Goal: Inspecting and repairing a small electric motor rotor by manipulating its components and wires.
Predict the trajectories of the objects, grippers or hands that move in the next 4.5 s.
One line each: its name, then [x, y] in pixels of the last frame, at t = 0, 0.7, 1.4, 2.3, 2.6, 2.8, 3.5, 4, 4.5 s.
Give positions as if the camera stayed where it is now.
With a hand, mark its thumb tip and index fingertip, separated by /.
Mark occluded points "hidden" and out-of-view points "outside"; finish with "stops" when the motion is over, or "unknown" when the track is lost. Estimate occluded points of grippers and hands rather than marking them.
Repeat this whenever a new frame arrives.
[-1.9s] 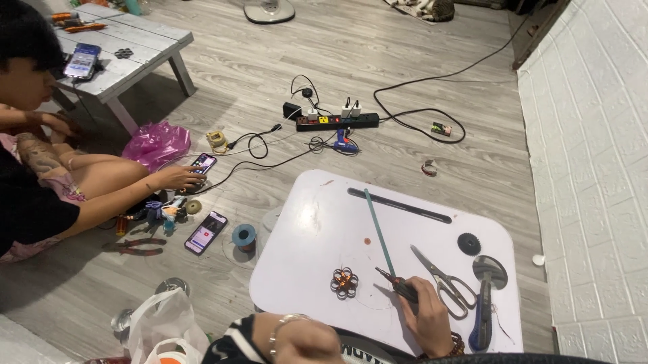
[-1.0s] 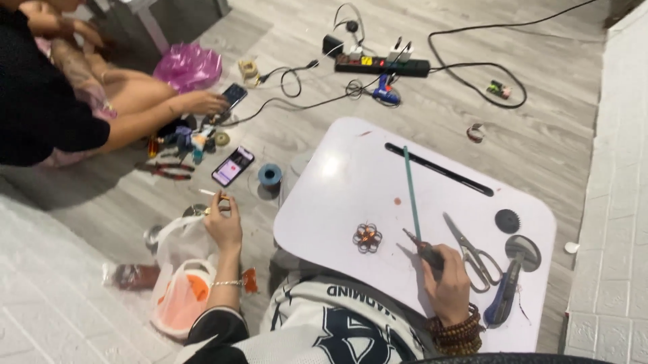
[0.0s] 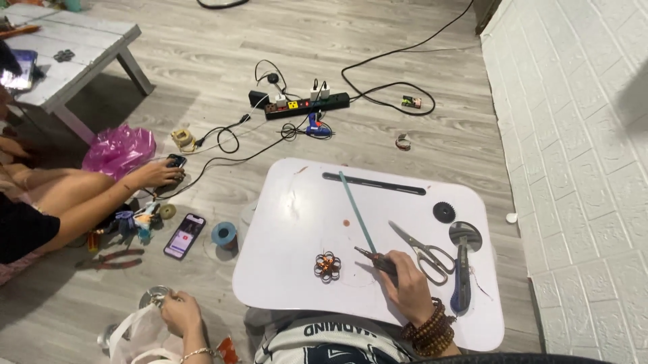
motor rotor with copper windings: [383, 263] [385, 258] [391, 233] [388, 268] [389, 266] [387, 262] [383, 269] [377, 273] [372, 271]
left hand: [179, 294]/[174, 293] [176, 270]/[160, 270] [333, 241]/[328, 204] [367, 252]/[374, 243] [358, 251]/[371, 238] [367, 268]/[367, 246] [364, 277]/[367, 259] [367, 282]/[365, 260] [363, 288]/[359, 261]
right hand: [380, 271]/[386, 253] [383, 266]/[390, 247] [387, 235]/[397, 230] [379, 274]/[390, 259] [376, 273]/[390, 258] [374, 267]/[387, 254] [372, 272]/[382, 259] [372, 276]/[380, 265] [370, 275]/[376, 265]

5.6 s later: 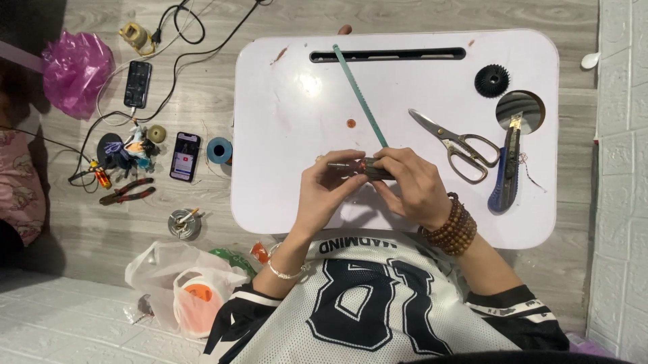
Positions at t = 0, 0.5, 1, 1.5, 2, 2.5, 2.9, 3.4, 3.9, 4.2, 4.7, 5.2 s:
left hand: [370, 180]/[362, 154] [369, 183]/[368, 158] [366, 189]/[361, 155] [372, 195]/[374, 163] [337, 172]/[346, 160] [355, 190]/[361, 161] [357, 184]/[366, 165] [364, 182]/[364, 163] [364, 189]/[367, 164] [368, 193]/[368, 159] [366, 191]/[363, 167] [355, 186]/[361, 169]
right hand: [370, 172]/[375, 161] [369, 177]/[372, 163] [371, 178]/[375, 163] [370, 182]/[373, 165] [374, 181]/[376, 165] [371, 183]/[373, 167] stops

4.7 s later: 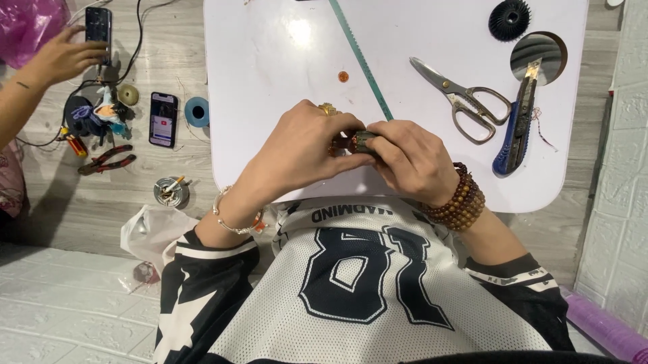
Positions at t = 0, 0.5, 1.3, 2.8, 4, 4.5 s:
motor rotor with copper windings: [363, 142] [364, 139] [370, 140] [360, 148] [356, 161] [356, 162]
left hand: [365, 159]/[361, 130] [352, 153]/[359, 132] [363, 163]/[364, 111] [370, 163]/[377, 125] [362, 176]/[375, 141] [368, 181]/[373, 148]
right hand: [361, 149]/[369, 137] [364, 148]/[371, 131] [370, 148]/[379, 133] [362, 155]/[369, 144] [359, 161]/[365, 158] [356, 167]/[367, 161]

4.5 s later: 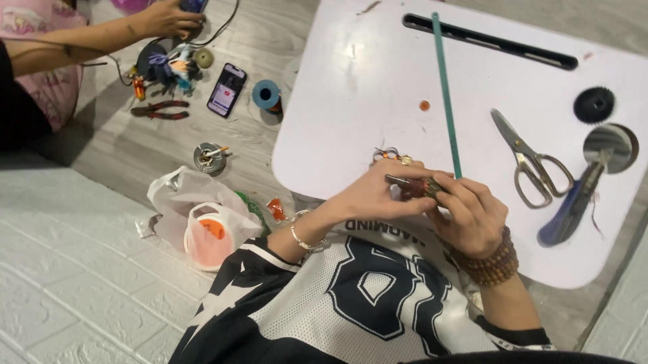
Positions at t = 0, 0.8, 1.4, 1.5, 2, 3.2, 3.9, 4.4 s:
motor rotor with copper windings: [427, 187] [453, 173] [480, 153] [485, 155] [466, 173] [432, 184] [439, 200] [443, 197]
left hand: [434, 207]/[445, 179] [391, 188]/[404, 173] [353, 136]/[365, 155] [339, 126]/[352, 136] [230, 113]/[215, 100] [409, 191]/[417, 164] [430, 213]/[443, 185] [435, 209]/[444, 185]
right hand: [427, 192]/[439, 190] [447, 171]/[459, 169] [482, 157]/[472, 147] [495, 157]/[477, 148] [456, 167]/[470, 160] [433, 186]/[441, 185] [441, 213]/[437, 210] [444, 199]/[439, 199]

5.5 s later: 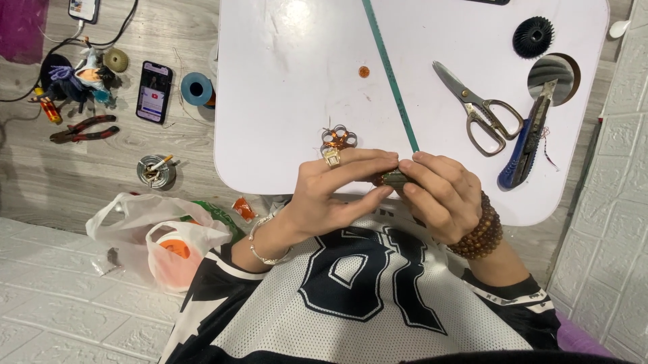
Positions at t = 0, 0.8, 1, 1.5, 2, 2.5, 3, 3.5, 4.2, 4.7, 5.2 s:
right hand: [399, 184]/[400, 182] [394, 178]/[388, 179] [390, 181]/[388, 179] [393, 180]/[392, 178] [394, 178]/[392, 178] [389, 172]/[390, 177] [388, 166]/[389, 178] [394, 159]/[391, 175] [393, 166]/[391, 178] [395, 172]/[395, 182] [397, 176]/[397, 181]

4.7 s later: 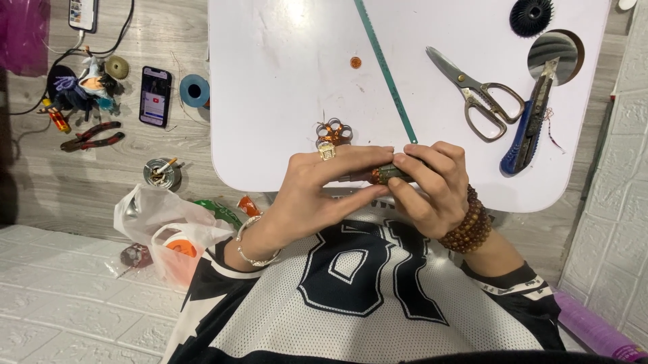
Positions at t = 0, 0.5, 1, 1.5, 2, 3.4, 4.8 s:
motor rotor with copper windings: [387, 175] [390, 173] [389, 173] [396, 175] [397, 181] [387, 194] [389, 187]
left hand: [385, 190]/[392, 156] [379, 187]/[383, 163] [385, 190]/[389, 159] [362, 179]/[397, 154] [366, 164]/[384, 163] [369, 199]/[337, 191] [375, 202]/[389, 168]
right hand: [386, 168]/[387, 177] [388, 171]/[389, 176] [389, 169]/[394, 175] [392, 175]/[409, 172] [393, 182]/[411, 180] [387, 199]/[397, 197] [391, 195]/[402, 183]

